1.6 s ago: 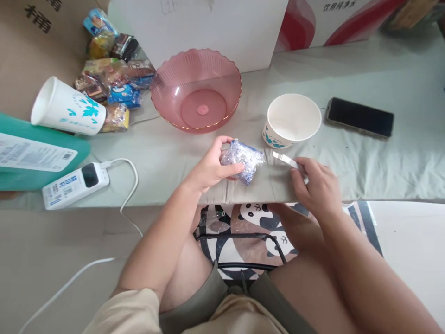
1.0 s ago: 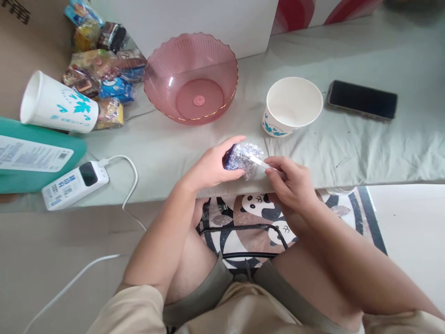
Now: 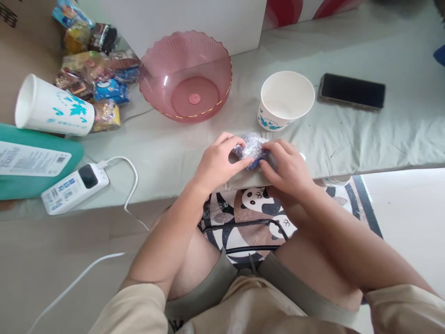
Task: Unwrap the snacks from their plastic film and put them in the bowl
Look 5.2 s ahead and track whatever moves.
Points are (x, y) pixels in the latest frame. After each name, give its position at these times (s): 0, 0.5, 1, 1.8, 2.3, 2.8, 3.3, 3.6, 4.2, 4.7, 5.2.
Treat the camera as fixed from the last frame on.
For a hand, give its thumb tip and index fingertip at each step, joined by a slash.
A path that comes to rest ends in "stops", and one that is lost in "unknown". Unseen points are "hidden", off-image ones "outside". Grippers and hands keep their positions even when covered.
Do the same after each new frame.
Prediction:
blue snack packets: (250, 152) (241, 152) (239, 160) (233, 148) (241, 148) (246, 149) (246, 151) (246, 155) (239, 160) (242, 163) (248, 157)
clear plastic film: (251, 147) (240, 148) (240, 157) (218, 134) (231, 146) (226, 147) (226, 160) (225, 166) (227, 185) (225, 176) (224, 169)
left hand: (248, 159)/(245, 152) (241, 163)/(229, 163) (245, 167)/(233, 164) (205, 129)/(200, 138) (202, 153)/(197, 164) (208, 141)/(210, 144) (217, 171)/(214, 177) (209, 155)/(190, 169) (225, 147)/(230, 150) (218, 137)/(208, 150) (215, 131)/(205, 149)
right hand: (262, 160)/(258, 150) (249, 164)/(247, 148) (255, 163)/(238, 156) (268, 154)/(260, 152) (301, 141)/(287, 138) (273, 147)/(265, 146) (272, 169)/(268, 176) (271, 160)/(267, 165) (255, 172)/(242, 154) (247, 168)/(237, 147) (244, 168)/(243, 140)

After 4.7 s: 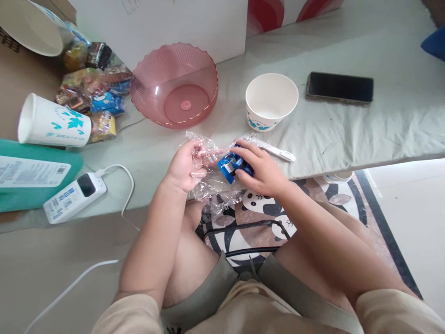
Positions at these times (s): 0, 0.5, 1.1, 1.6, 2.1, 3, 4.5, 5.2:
blue snack packets: (234, 165) (239, 158) (205, 95) (190, 106) stops
clear plastic film: (216, 178) (214, 172) (209, 174) (205, 175) (213, 172) (228, 158) (242, 166) (239, 160)
right hand: (236, 169)/(227, 149) (233, 170)/(232, 142) (196, 115)/(188, 86) (229, 126)/(223, 110) (250, 164)/(256, 124) (267, 147)/(270, 142) (291, 141)/(293, 138) (297, 154)/(299, 140)

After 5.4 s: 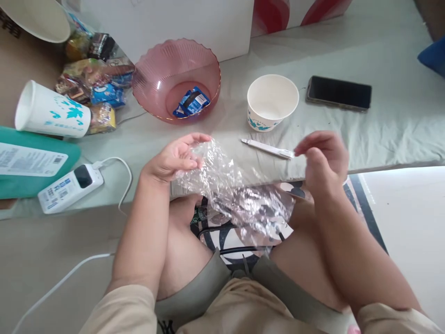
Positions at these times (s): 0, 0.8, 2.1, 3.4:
clear plastic film: (238, 197) (241, 154) (243, 167) (241, 169)
left hand: (202, 167)/(210, 142) (237, 154)/(236, 152) (228, 154)/(226, 159) (249, 171)/(242, 152)
right hand: (298, 152)/(297, 142) (260, 158)/(256, 156) (268, 154)/(262, 160) (250, 164)/(254, 167)

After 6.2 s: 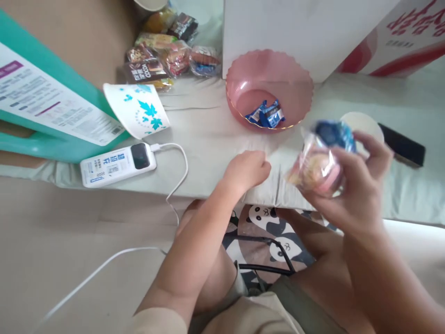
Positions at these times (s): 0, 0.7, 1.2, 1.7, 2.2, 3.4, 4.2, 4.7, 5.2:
white utility knife: hidden (335, 173) (338, 171) (380, 177) (365, 172) (347, 173) (372, 184) stops
blue snack packets: (335, 137) (314, 155) (295, 141) (330, 171) (317, 168) (303, 169) (325, 178) (332, 181) (318, 178)
clear plastic film: (335, 137) (314, 155) (296, 142) (329, 174) (320, 172) (305, 168) (319, 173) (320, 168) (316, 165)
film-wrapped yellow and pink snack: (317, 171) (303, 173) (289, 166) (273, 158) stops
left hand: (269, 162)/(263, 170) (296, 160)/(302, 150) (289, 154)/(298, 145) (325, 159)/(326, 148) (313, 176)/(321, 158) (301, 174)/(297, 154) unknown
right hand: (295, 178)/(307, 147) (336, 177)/(331, 164) (340, 176)/(331, 172) (368, 178)/(351, 179) (353, 175)/(346, 178) (344, 177)/(340, 174) (323, 191)/(329, 169) (345, 185)/(344, 184) (365, 177)/(361, 168)

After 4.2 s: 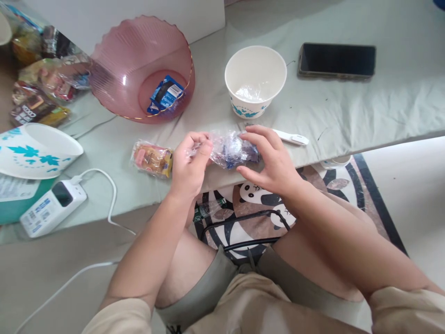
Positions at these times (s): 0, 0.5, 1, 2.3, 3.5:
clear plastic film: (226, 148) (219, 145) (229, 139) (230, 160) (230, 173)
right hand: (237, 167)/(236, 139) (254, 151)/(254, 151) (281, 132)/(273, 123) (247, 158)/(235, 146) (251, 154)/(239, 120)

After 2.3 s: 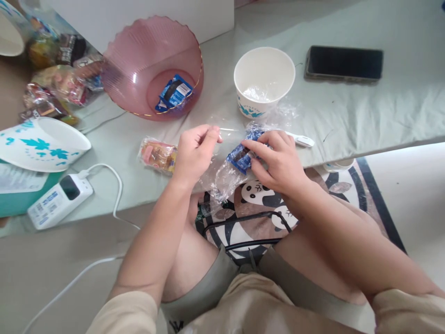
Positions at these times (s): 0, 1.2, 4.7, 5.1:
blue snack packets: (245, 151) (243, 151) (272, 30) (174, 70)
clear plastic film: (236, 158) (236, 171) (238, 165) (225, 156)
left hand: (219, 126)/(217, 145) (232, 127)/(233, 130) (206, 132)/(205, 142) (209, 137)/(208, 148)
right hand: (253, 156)/(241, 145) (257, 153)/(247, 118) (230, 65)/outside (169, 43)/(149, 2)

